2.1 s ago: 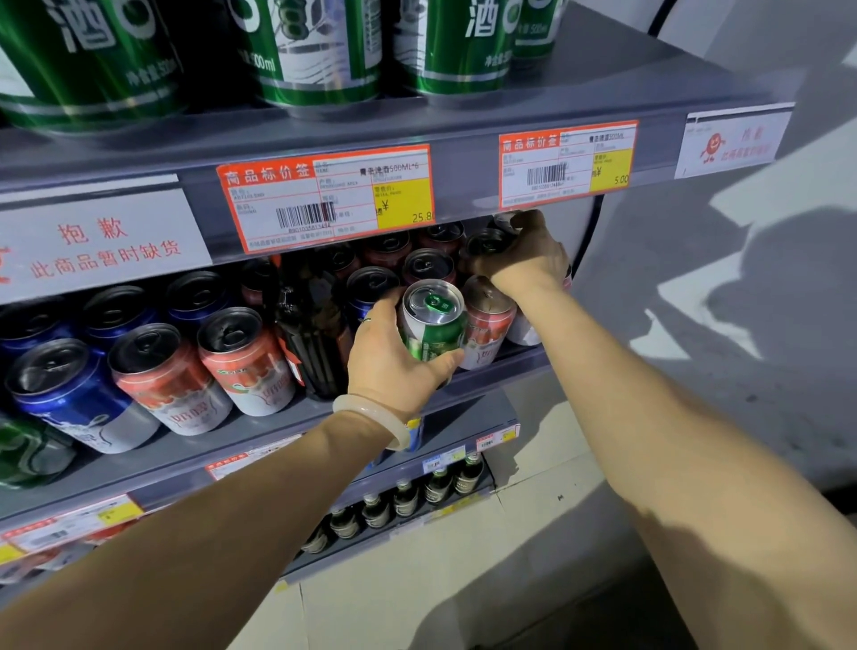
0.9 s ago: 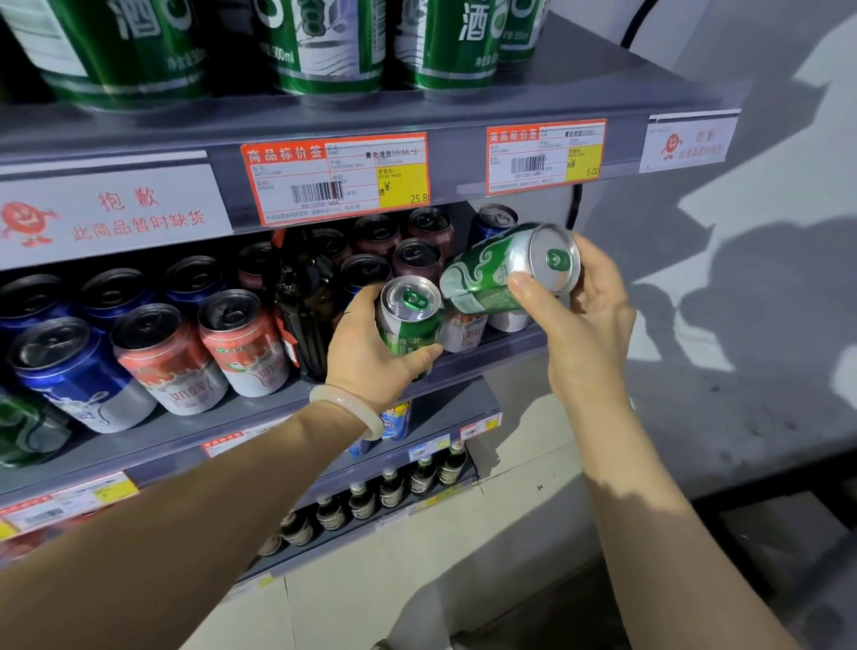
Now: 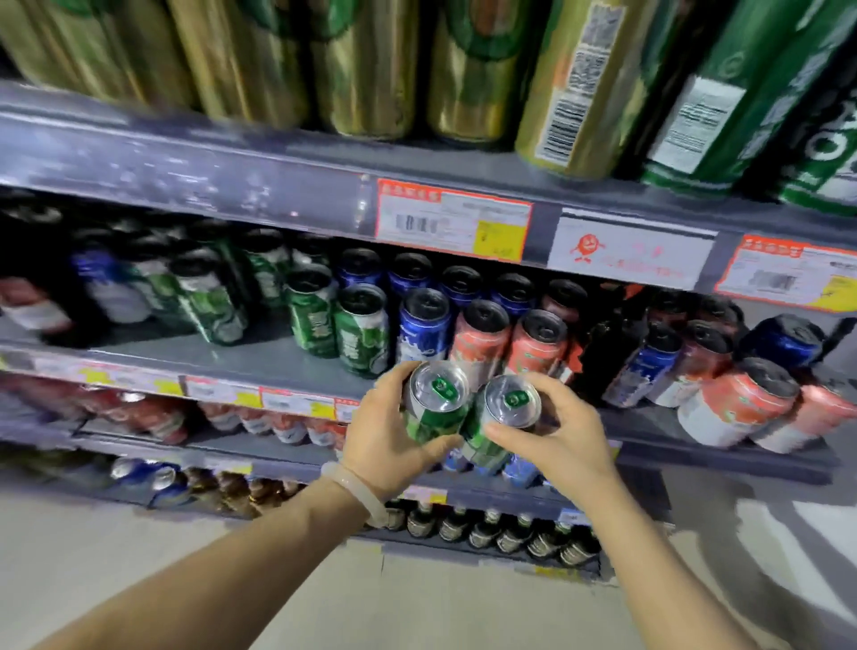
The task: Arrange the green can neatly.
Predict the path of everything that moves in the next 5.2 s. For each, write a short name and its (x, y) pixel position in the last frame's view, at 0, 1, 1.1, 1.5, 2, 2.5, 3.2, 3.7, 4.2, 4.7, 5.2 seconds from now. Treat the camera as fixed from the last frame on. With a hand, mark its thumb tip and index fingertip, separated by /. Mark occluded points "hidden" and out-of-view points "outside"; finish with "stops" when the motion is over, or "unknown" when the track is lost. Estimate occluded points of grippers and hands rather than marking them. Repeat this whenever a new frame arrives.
green beer can: (437, 401) (148, 297) (151, 302) (154, 309) (154, 316) stops
green beer can: (501, 418) (234, 316) (244, 315) stops
green beer can: (362, 328) (362, 328) (362, 328) (362, 328) (355, 323) (368, 317) (327, 324) (327, 324) (362, 319) (361, 339) (336, 334)
blue and white can: (423, 328) (423, 328) (423, 328) (423, 328) (423, 328) (418, 332) hidden hidden (418, 333) (415, 334) (397, 331)
left hand: (465, 434)/(426, 360) (174, 314)/(119, 271) (176, 316)/(122, 273) (177, 334)/(116, 288) (282, 365)/(262, 320) (369, 338)/(367, 285) (306, 333)/(323, 272) (296, 336)/(312, 274) (354, 346)/(372, 290) (365, 325)/(375, 289) (341, 338)/(355, 273)
right hand: (482, 430)/(502, 378) (194, 299)/(231, 288) (199, 296)/(255, 280) (217, 315)/(256, 264) (316, 335)/(343, 308) (408, 340)/(434, 289) (355, 342)/(370, 278) (330, 342)/(355, 275) (400, 335)/(439, 279) (395, 328)/(432, 284) (379, 332)/(423, 283)

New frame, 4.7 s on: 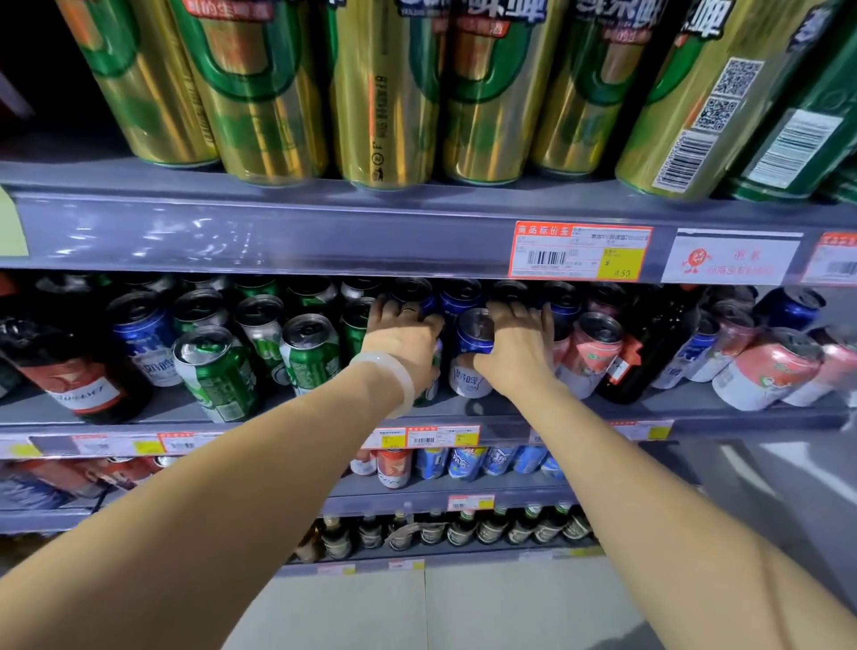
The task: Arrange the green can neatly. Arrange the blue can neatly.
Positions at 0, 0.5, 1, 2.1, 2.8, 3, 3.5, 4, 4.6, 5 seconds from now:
green beer can: (426, 365) (395, 360) (366, 356) stops
blue and white can: (684, 350) (684, 350) (684, 350) hidden (755, 348) (775, 354) (580, 413) (448, 389) (447, 374) (446, 370)
blue and white can: (787, 310) (787, 310) (787, 310) (767, 315) outside outside (716, 401) (521, 382) (499, 372) (494, 370)
left hand: (437, 351)/(436, 314) (416, 367)/(419, 302) (711, 449)/(718, 385) (690, 338)/(695, 287) (754, 360)/(748, 312) (793, 366)/(776, 304) (600, 424)/(577, 365) (464, 406)/(445, 354) (459, 377)/(449, 321) (459, 385)/(431, 313)
right hand: (461, 349)/(487, 302) (452, 356)/(485, 303) (759, 425)/(773, 398) (760, 325)/(764, 296) outside outside (695, 431)/(718, 367) (513, 401)/(513, 344) (490, 382)/(500, 319) (479, 354)/(497, 316)

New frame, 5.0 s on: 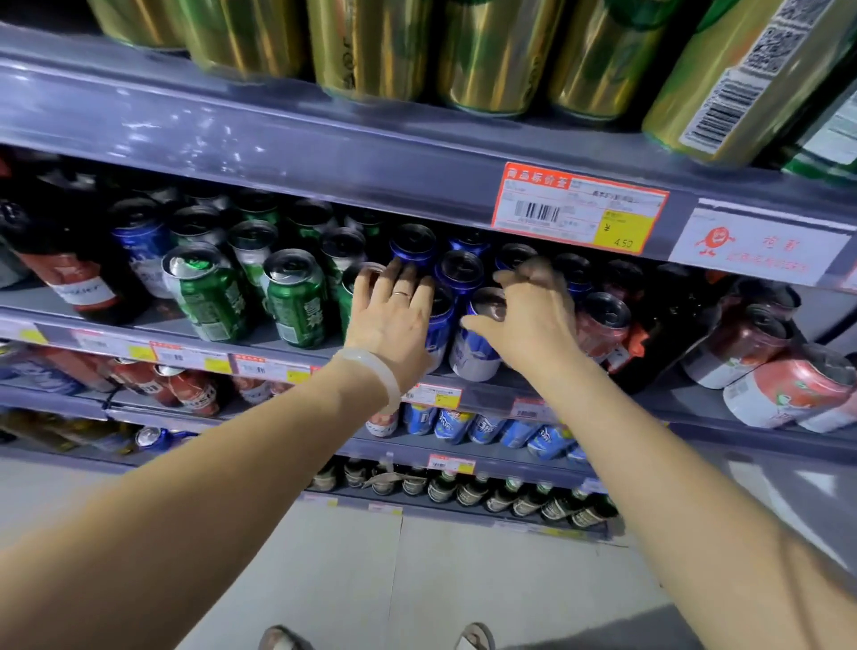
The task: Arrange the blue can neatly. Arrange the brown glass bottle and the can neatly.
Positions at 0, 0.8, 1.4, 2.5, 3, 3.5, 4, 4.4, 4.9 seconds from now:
blue and white can: (434, 328) (421, 324) (407, 314) stops
blue and white can: (478, 335) (477, 339) (468, 354) hidden hidden (484, 339) stops
blue and white can: (145, 247) (145, 247) (145, 247) (147, 273) (159, 258) (183, 260) (157, 269) (171, 318) (244, 360)
brown glass bottle: (56, 255) (56, 255) (56, 255) (45, 233) (28, 236) outside outside stops
left hand: (442, 345)/(425, 265) (423, 327)/(415, 275) (368, 347)/(361, 282) (82, 259)/outside (69, 256)/outside (17, 242)/outside (7, 231)/(29, 186) (109, 237)/(125, 184) (109, 260)/(116, 215)
right hand: (468, 316)/(496, 280) (460, 340)/(470, 274) (406, 317)/(417, 259) outside/(61, 205) (81, 243)/(112, 219) (95, 247)/(156, 212) (54, 261)/(114, 231) (64, 315)/(124, 236) (156, 355)/(228, 277)

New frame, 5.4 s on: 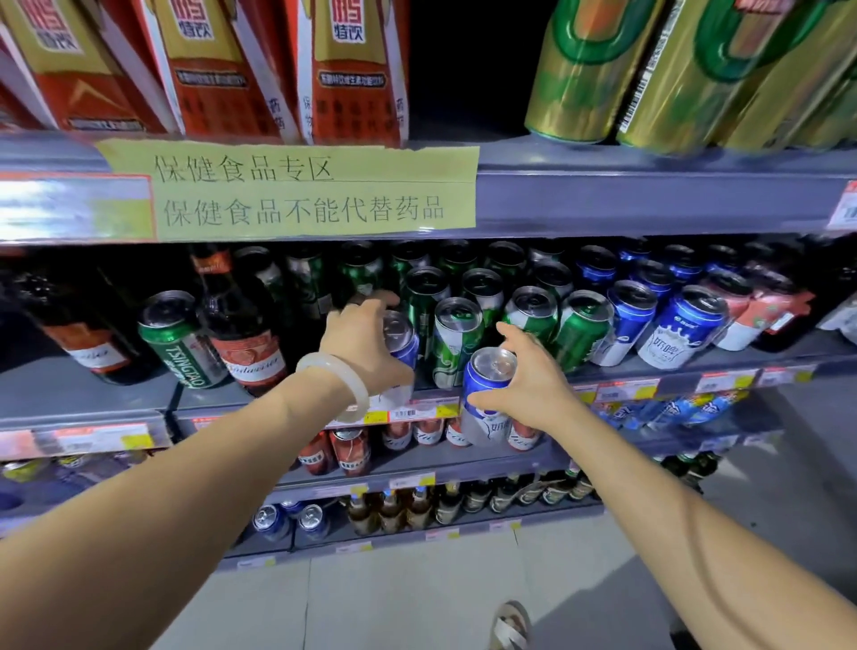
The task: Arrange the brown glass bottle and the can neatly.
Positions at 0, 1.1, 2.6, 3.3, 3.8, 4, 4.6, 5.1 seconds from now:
green beer can: (455, 342) (366, 324) (373, 344) stops
green beer can: (530, 322) (530, 322) (516, 331) (448, 330) (427, 335) stops
green beer can: (580, 330) (580, 330) (561, 333) (499, 332) (480, 329) stops
blue and white can: (487, 395) (480, 419) (572, 407) (509, 413) (537, 389) (583, 331) stops
blue and white can: (392, 359) (410, 393) (496, 391) (434, 395) (461, 390) (528, 359) (532, 336) (575, 329)
left hand: (407, 374)/(393, 300) (434, 408)/(441, 307) (516, 401)/(523, 303) (458, 402)/(450, 305) (494, 397)/(466, 312) (556, 373)/(529, 299) (549, 343)/(534, 282) (575, 347)/(557, 276)
right hand: (468, 395)/(497, 318) (471, 418)/(498, 324) (573, 402)/(590, 319) (510, 402)/(530, 320) (533, 390)/(535, 292) (578, 332)/(598, 247) (577, 332)/(583, 259) (588, 335)/(591, 261)

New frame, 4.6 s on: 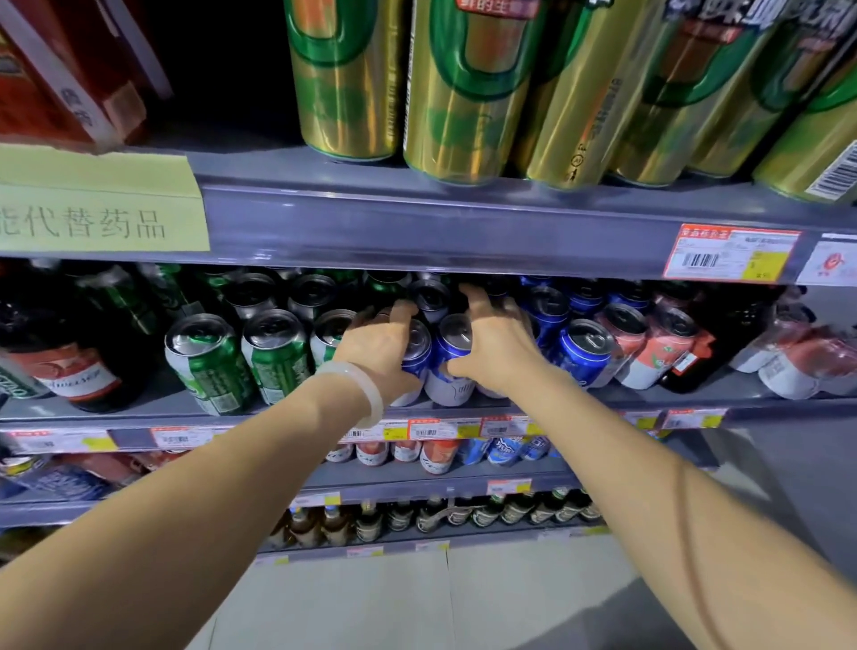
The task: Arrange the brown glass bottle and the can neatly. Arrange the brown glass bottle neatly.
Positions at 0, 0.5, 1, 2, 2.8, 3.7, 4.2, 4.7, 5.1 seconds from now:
blue and white can: (410, 362) (453, 358) (399, 363) stops
brown glass bottle: (716, 338) (716, 338) (716, 338) (726, 332) (819, 372) (43, 552) outside outside outside
left hand: (413, 373)/(407, 304) (439, 380)/(425, 300) (607, 428)/(598, 348) (760, 347)/(736, 321) (832, 401)/(812, 343) outside outside outside outside
right hand: (445, 363)/(462, 283) (449, 368)/(462, 286) (618, 404)/(627, 362) (735, 328)/(732, 312) (807, 400)/(843, 353) outside outside outside outside

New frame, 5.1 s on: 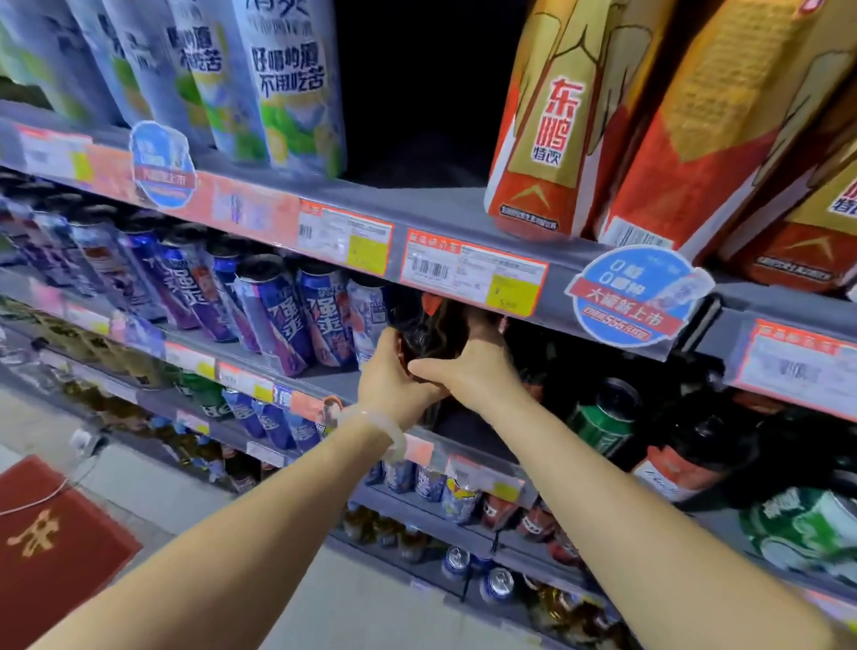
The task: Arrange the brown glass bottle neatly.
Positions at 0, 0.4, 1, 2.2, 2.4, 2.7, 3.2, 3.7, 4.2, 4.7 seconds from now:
brown glass bottle: (428, 342) (441, 339) (448, 353) (448, 353) (448, 353) (448, 353) (448, 353) (446, 347) stops
brown glass bottle: (696, 449) (696, 449) (696, 449) (808, 512) (724, 488) (628, 439) (599, 395) (589, 394) stops
green Tsingtao can: (605, 417) (605, 417) (605, 417) (677, 441) (688, 432) stops
left hand: (445, 378)/(420, 344) (447, 364)/(430, 333) (532, 457)/(501, 418) (657, 479)/(647, 425) (708, 558)/(701, 465) (622, 500)/(569, 416) (484, 425)/(455, 378) (458, 390)/(421, 341) (460, 385)/(422, 349) (447, 384)/(427, 347)
right hand: (409, 362)/(441, 317) (428, 359)/(457, 317) (608, 473)/(652, 474) (745, 530)/(814, 473) (691, 534)/(745, 458) (599, 470)/(639, 407) (559, 404)/(607, 364) (568, 443)/(619, 419) (478, 441)/(506, 404) (434, 394)/(459, 365)

